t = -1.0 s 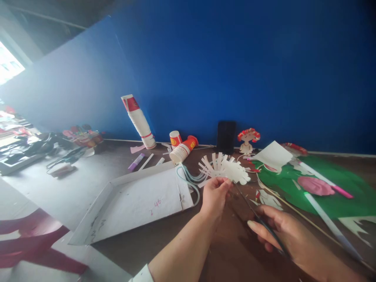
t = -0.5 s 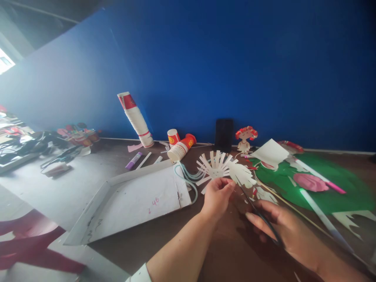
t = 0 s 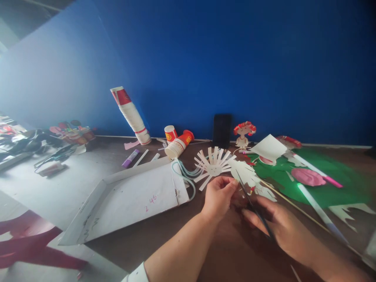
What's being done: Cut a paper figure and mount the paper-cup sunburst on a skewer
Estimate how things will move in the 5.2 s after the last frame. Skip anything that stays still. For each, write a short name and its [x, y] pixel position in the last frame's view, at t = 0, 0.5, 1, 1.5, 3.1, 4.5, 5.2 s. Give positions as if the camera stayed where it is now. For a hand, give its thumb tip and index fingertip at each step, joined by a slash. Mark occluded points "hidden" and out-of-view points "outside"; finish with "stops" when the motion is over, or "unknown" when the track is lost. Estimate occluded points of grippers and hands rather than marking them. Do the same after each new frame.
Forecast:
white paper figure cutout: [244, 173] [248, 175] [248, 176] [249, 177] [248, 180] stops
right hand: [242, 214]/[238, 205] [244, 207]/[242, 207] [245, 204]/[242, 207] [245, 206]/[241, 207] [245, 207]/[239, 209] [245, 209]/[242, 214] [245, 209]/[249, 219]

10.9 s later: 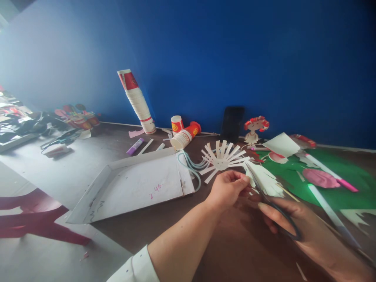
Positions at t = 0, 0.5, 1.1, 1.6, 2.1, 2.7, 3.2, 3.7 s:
right hand: [257, 202]/[271, 227] [258, 202]/[264, 221] [257, 202]/[273, 228] [258, 204]/[274, 228] [255, 204]/[274, 229] [256, 204]/[275, 229] [260, 202]/[261, 217] [257, 206]/[271, 226]

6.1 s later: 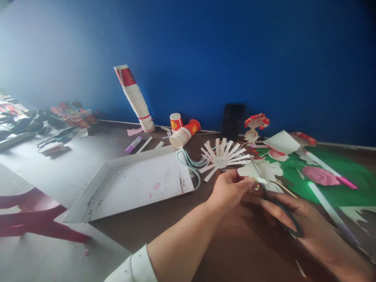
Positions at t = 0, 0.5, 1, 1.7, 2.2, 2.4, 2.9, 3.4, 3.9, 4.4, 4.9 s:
black-handled scissors: [269, 197] [269, 197] [271, 195] [269, 198] [269, 199] [269, 198] [267, 199] [267, 199] [267, 199] [267, 198] [262, 163]
white paper figure cutout: [260, 172] [260, 170] [254, 169] [260, 172] [264, 174] [265, 176] [266, 177] [265, 178] [264, 179] [263, 178] [257, 146]
left hand: [261, 178]/[250, 182] [255, 172]/[244, 180] [262, 179]/[249, 185] [255, 170]/[243, 174] [265, 179]/[251, 184] [260, 178]/[248, 183] [256, 177]/[249, 182] [252, 179]/[248, 183] [252, 178]/[247, 182] [256, 178]/[246, 182] [255, 148]/[245, 152]
right hand: [258, 203]/[253, 202] [259, 200]/[251, 197] [262, 197]/[260, 205] [260, 202]/[256, 208] [258, 202]/[253, 205] [257, 206]/[261, 216] [257, 203]/[262, 216] [255, 204]/[268, 222] [258, 200]/[268, 221] [258, 200]/[270, 224] [250, 163]/[251, 173]

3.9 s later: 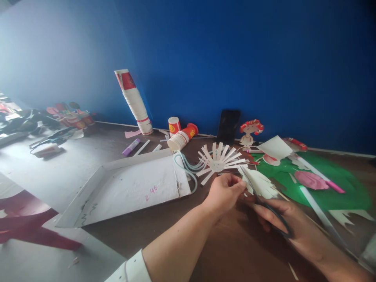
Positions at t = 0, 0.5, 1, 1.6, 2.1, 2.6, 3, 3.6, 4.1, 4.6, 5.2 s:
black-handled scissors: [261, 203] [261, 202] [256, 167] [254, 162] [256, 164] stops
white paper figure cutout: [258, 183] [257, 182] [252, 150] stops
left hand: [246, 182]/[242, 186] [250, 182]/[241, 186] [250, 153]/[241, 156] [249, 149]/[241, 155] stops
right hand: [252, 204]/[262, 225] [252, 203]/[264, 227] [245, 167]/[246, 177] [246, 162]/[250, 175] [247, 164]/[247, 177] [247, 163]/[252, 178] [247, 163]/[253, 178] [247, 165]/[253, 178] [247, 166]/[251, 180] [247, 166]/[251, 179] [248, 166]/[248, 177]

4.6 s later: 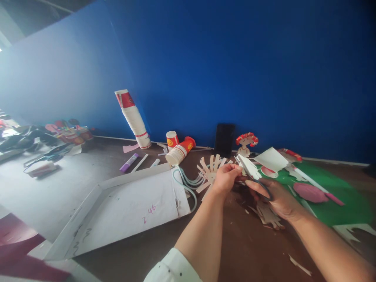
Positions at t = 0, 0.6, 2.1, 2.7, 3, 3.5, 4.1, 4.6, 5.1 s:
black-handled scissors: [253, 179] [253, 180] [251, 181] [251, 180] [252, 180] [251, 180] [250, 180] [249, 181] [286, 172]
white paper figure cutout: [248, 167] [249, 166] [248, 166] [250, 166] [250, 166] [250, 166] [250, 166] [235, 155] [247, 167]
left hand: [245, 165]/[239, 171] [245, 164]/[239, 170] [244, 164]/[239, 170] [247, 164]/[240, 170] [246, 164]/[240, 170] [245, 164]/[240, 170] [246, 164]/[240, 171] [234, 157]/[230, 163] [245, 167]/[237, 166]
right hand: [245, 180]/[251, 194] [246, 181]/[248, 192] [242, 185]/[248, 193] [241, 182]/[249, 194] [241, 182]/[250, 195] [241, 182]/[250, 194] [240, 183]/[250, 195] [241, 186]/[240, 187] [271, 171]/[275, 163]

